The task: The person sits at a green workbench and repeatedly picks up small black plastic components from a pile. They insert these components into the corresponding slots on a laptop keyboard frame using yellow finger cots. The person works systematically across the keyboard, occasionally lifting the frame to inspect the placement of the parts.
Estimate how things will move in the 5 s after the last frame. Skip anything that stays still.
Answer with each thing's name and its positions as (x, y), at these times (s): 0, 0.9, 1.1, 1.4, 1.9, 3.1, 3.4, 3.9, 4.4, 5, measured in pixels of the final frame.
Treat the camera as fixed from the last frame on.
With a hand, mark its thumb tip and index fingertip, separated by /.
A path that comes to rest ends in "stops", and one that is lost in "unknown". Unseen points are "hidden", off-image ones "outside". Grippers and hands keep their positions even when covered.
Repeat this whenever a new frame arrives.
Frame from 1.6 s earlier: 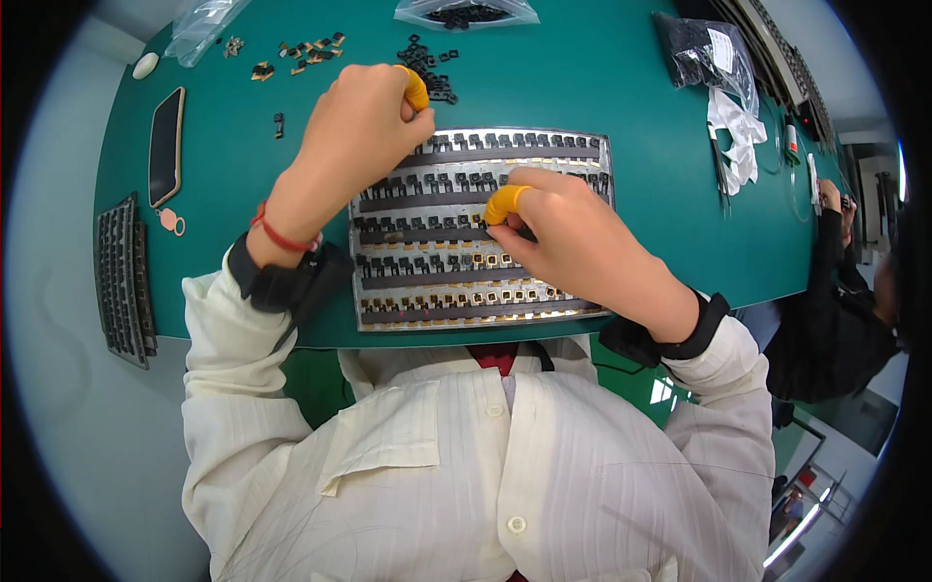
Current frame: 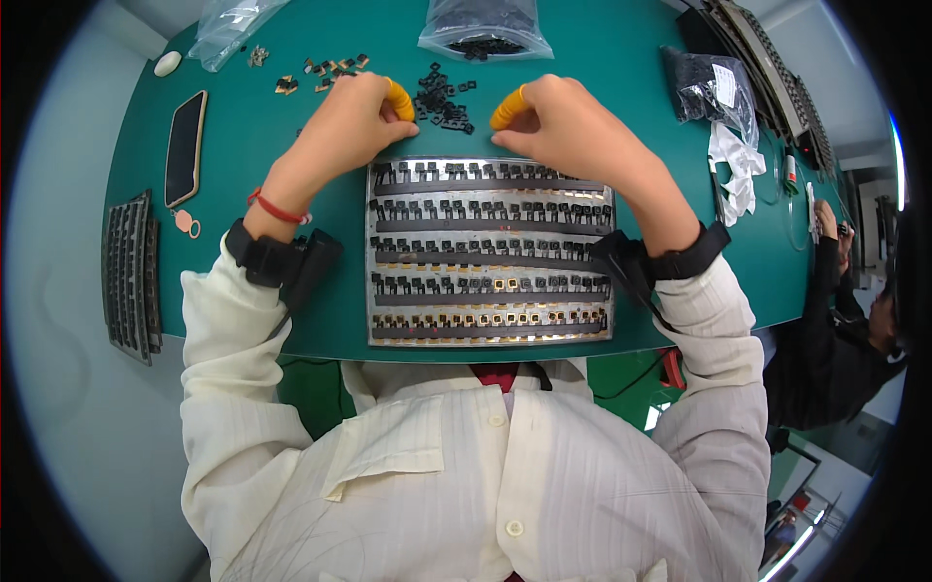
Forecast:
small black plastic component: (415, 124) (412, 129) (409, 130) (488, 264) (502, 302) (498, 283) (498, 283) hidden hidden hidden
small black plastic component: (494, 134) (485, 139) (481, 133) (489, 135) (512, 285) (511, 283) (511, 283) hidden hidden hidden
small black plastic component: hidden hidden hidden hidden hidden (440, 120) (406, 130) (383, 314) (373, 319) (377, 321)
small black plastic component: hidden hidden hidden hidden hidden (469, 130) (464, 139) (500, 163) (603, 315) (602, 315)
left hand: (413, 131)/(400, 116) (403, 130)/(401, 117) (405, 134)/(399, 121) (481, 265)/(473, 254) (491, 316)/(473, 308) (437, 121)/(428, 112) (401, 137)/(393, 128) (372, 324)/(368, 308) (381, 354)/(354, 357) (379, 335)/(346, 334)
right hand: (500, 142)/(506, 129) (508, 127)/(511, 117) (490, 135)/(490, 124) (504, 140)/(507, 130) (529, 294)/(539, 287) (477, 132)/(484, 122) (473, 140)/(475, 126) (513, 167)/(517, 151) (617, 320)/(622, 305) (591, 340)/(622, 352)

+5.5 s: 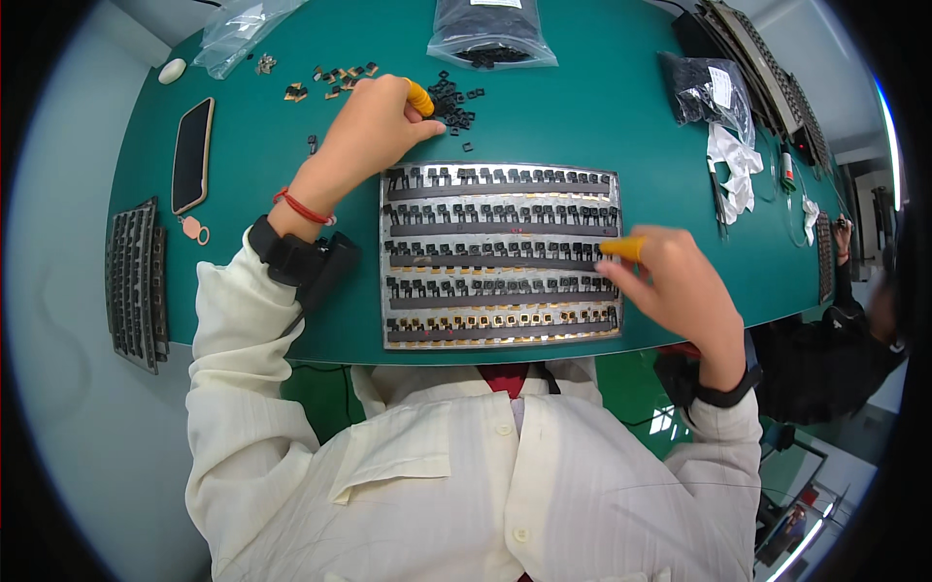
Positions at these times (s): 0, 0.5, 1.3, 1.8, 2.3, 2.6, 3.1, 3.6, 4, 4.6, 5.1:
small black plastic component: (433, 118) (399, 136) (395, 278) (414, 319) (400, 319) (403, 322) (403, 322) (403, 322) (403, 322) hidden hidden
small black plastic component: (467, 147) (466, 144) (479, 137) (524, 195) (598, 313) (604, 317) (604, 314) (604, 314) (604, 314) hidden hidden
small black plastic component: hidden hidden hidden hidden hidden hidden (449, 124) (397, 146) (394, 211) (428, 319) (418, 321)
small black plastic component: hidden hidden hidden hidden hidden hidden hidden (469, 136) (478, 134) (594, 304) (596, 312)
left hand: (434, 124)/(421, 110) (394, 140)/(388, 132) (387, 282)/(385, 268) (407, 331)/(396, 319) (412, 354)/(377, 356) (396, 240)/(390, 217) (451, 128)/(433, 115) (391, 149)/(383, 141) (387, 220)/(382, 208) (420, 330)/(409, 319) (420, 354)/(388, 339)
right hand: (602, 271)/(614, 262) (472, 145)/(485, 132) (487, 137)/(496, 128) (536, 195)/(538, 181) (609, 323)/(615, 309) (597, 342)/(629, 353) (571, 197)/(581, 183) (471, 136)/(477, 122) (486, 138)/(491, 122) (601, 310)/(604, 291) (594, 333)/(611, 324)

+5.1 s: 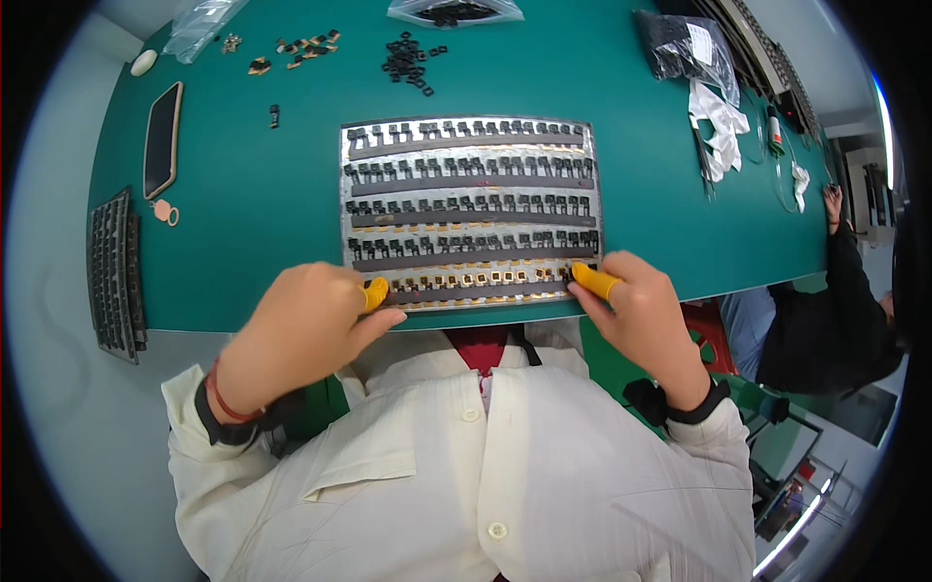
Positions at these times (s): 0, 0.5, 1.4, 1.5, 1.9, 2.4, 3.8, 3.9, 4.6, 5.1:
small black plastic component: hidden (429, 92) (394, 99) (396, 100) (380, 137) (402, 284) (395, 288) (395, 288) (395, 288) hidden
small black plastic component: hidden hidden (434, 94) (434, 97) (427, 91) (519, 166) (562, 273) stops
small black plastic component: hidden hidden hidden hidden hidden hidden (393, 99) (391, 101) (368, 95) (410, 255)
left hand: (387, 321)/(354, 308) (427, 101)/(420, 80) (388, 103)/(383, 93) (389, 102)/(384, 93) (374, 145)/(370, 133) (393, 296)/(387, 281) (390, 104)/(380, 97) (388, 106)/(379, 101) (368, 102)/(357, 96) (405, 266)/(396, 254)
right hand: (574, 292)/(592, 283) (557, 299)/(597, 292) (442, 86)/(444, 74) (453, 77)/(452, 68) (433, 92)/(439, 86) (526, 170)/(533, 157) (476, 106)/(486, 97) (464, 98)/(474, 89) (425, 94)/(432, 84) (442, 100)/(448, 88)

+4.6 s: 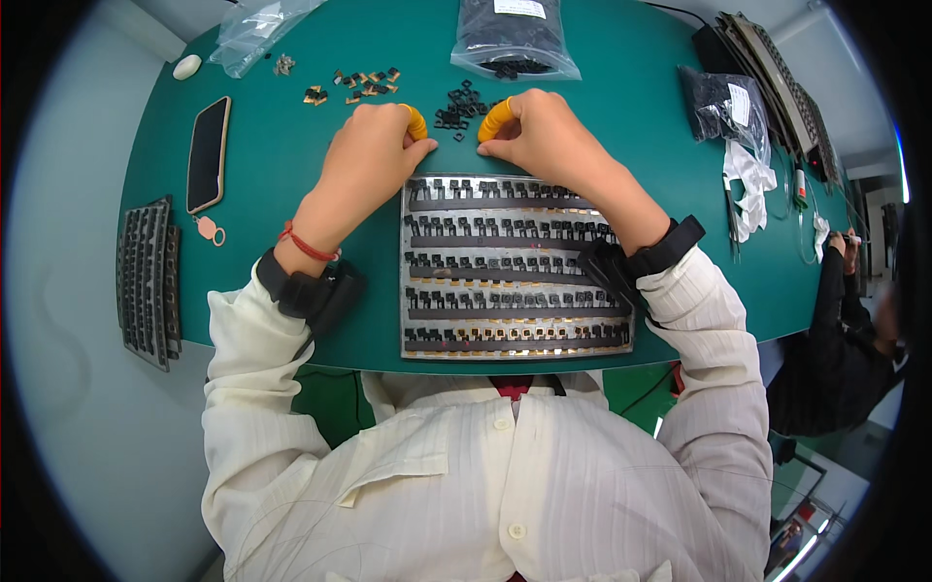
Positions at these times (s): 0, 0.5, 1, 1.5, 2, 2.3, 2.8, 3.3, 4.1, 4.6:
small black plastic component: (428, 140) (465, 307) (462, 330) (459, 334) (459, 334) (459, 334) hidden hidden hidden hidden
small black plastic component: (479, 144) (495, 156) (587, 334) (584, 330) (585, 331) (585, 331) (585, 331) hidden hidden hidden
small black plastic component: hidden hidden hidden hidden (430, 137) (426, 142) (401, 195) (458, 322) (463, 331) (465, 324)
small black plastic component: hidden hidden hidden hidden hidden (463, 139) (463, 146) (462, 146) (573, 333) (577, 329)
left hand: (427, 147)/(416, 139) (458, 315)/(451, 303) (465, 361)/(437, 357) (436, 215)/(423, 187) (428, 143)/(415, 133) (420, 146)/(413, 136) (396, 200)/(386, 189) (447, 331)/(444, 317) (452, 337)/(447, 334) (458, 330)/(451, 317)
right hand: (484, 146)/(490, 135) (504, 160)/(510, 148) (595, 345)/(605, 333) (570, 362)/(605, 370) (560, 203)/(562, 190) (469, 146)/(480, 133) (479, 143)/(470, 130) (473, 150)/(476, 139) (581, 342)/(598, 335) (585, 340)/(598, 327)

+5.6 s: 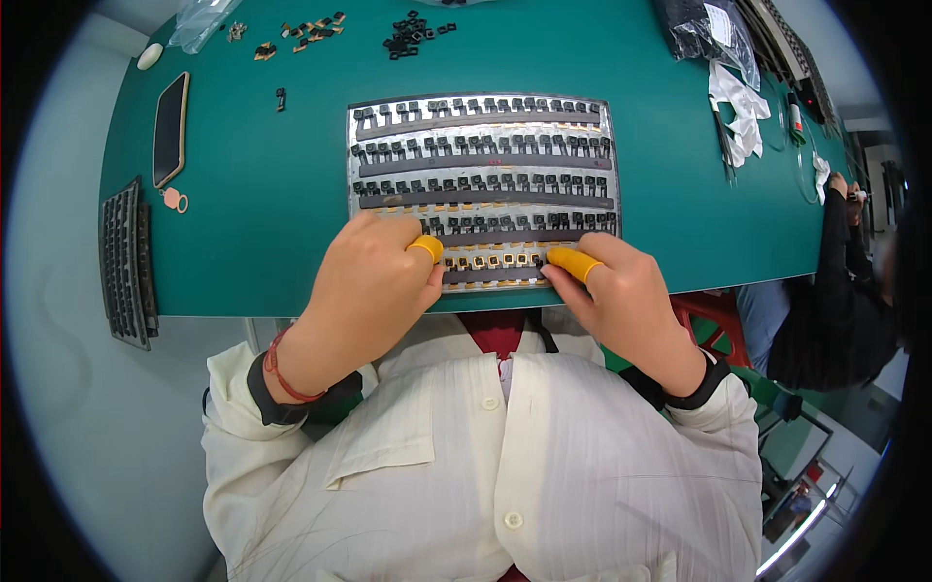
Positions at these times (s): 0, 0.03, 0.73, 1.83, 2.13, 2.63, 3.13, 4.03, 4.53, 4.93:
small black plastic component: (441, 263) (441, 263) (420, 270) (420, 270) (420, 270) hidden hidden hidden hidden hidden
small black plastic component: hidden hidden hidden (391, 71) (394, 73) (452, 254) (454, 263) (442, 265) stops
small black plastic component: hidden hidden hidden (439, 70) (441, 68) (457, 82) (531, 258) (538, 266) stops
small black plastic component: hidden hidden hidden hidden hidden hidden hidden (430, 65) (373, 79) (374, 81)
left hand: (433, 271)/(424, 261) (433, 274)/(422, 264) (382, 87)/(364, 76) (389, 76)/(381, 68) (391, 78)/(381, 70) (439, 259)/(432, 248) (465, 309)/(430, 312) (422, 67)/(408, 58) (369, 83)/(357, 78) (372, 83)/(358, 79)
right hand: (552, 274)/(570, 269) (551, 279)/(571, 276) (545, 169)/(553, 156) (454, 52)/(450, 45) (449, 69)/(455, 58) (476, 84)/(478, 68) (545, 265)/(554, 256) (530, 299)/(565, 302) (424, 59)/(428, 45) (417, 68)/(424, 52)

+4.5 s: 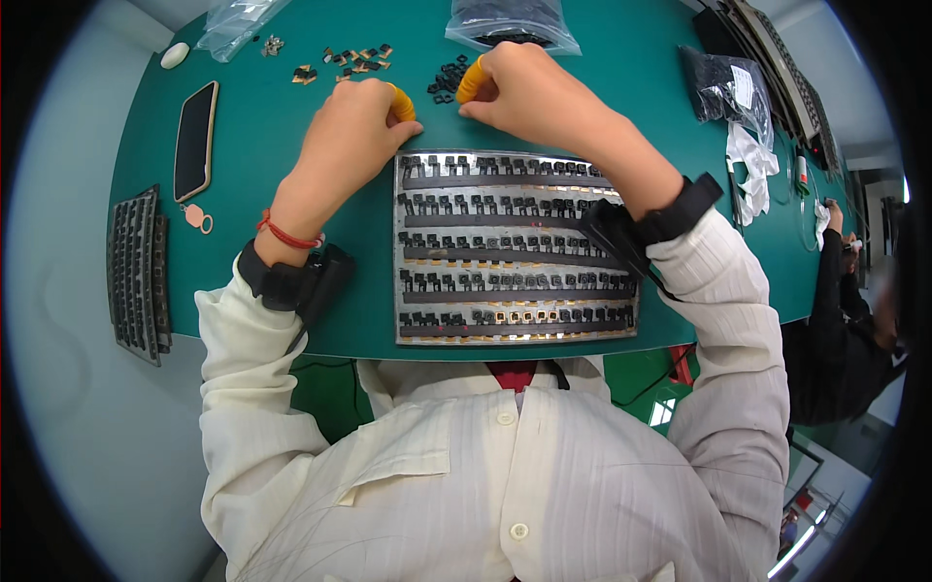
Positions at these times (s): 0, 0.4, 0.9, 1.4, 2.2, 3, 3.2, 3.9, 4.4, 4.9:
small black plastic component: (415, 121) (416, 123) (424, 179) (512, 315) (500, 315) (501, 318) (501, 318) (501, 318) hidden hidden
small black plastic component: (460, 106) (460, 112) (448, 108) (540, 219) (551, 313) (552, 316) (552, 316) (552, 316) hidden hidden
small black plastic component: hidden hidden hidden hidden hidden hidden (470, 124) (447, 129) (440, 126) (439, 118)
small black plastic component: hidden hidden hidden hidden hidden hidden hidden (467, 132) (490, 125) (487, 119)
left hand: (410, 124)/(398, 117) (414, 124)/(399, 118) (421, 185)/(410, 171) (504, 325)/(494, 312) (502, 364)/(473, 360) (441, 105)/(419, 82) (469, 126)/(455, 112) (452, 134)/(437, 119) (427, 118)/(420, 113) (440, 124)/(428, 116)
right hand: (470, 108)/(473, 93) (460, 115)/(467, 98) (450, 109)/(452, 94) (554, 218)/(555, 205) (540, 349)/(569, 351) (566, 178)/(573, 162) (551, 121)/(554, 109) (476, 138)/(481, 122) (512, 111)/(511, 98) (492, 121)/(500, 114)

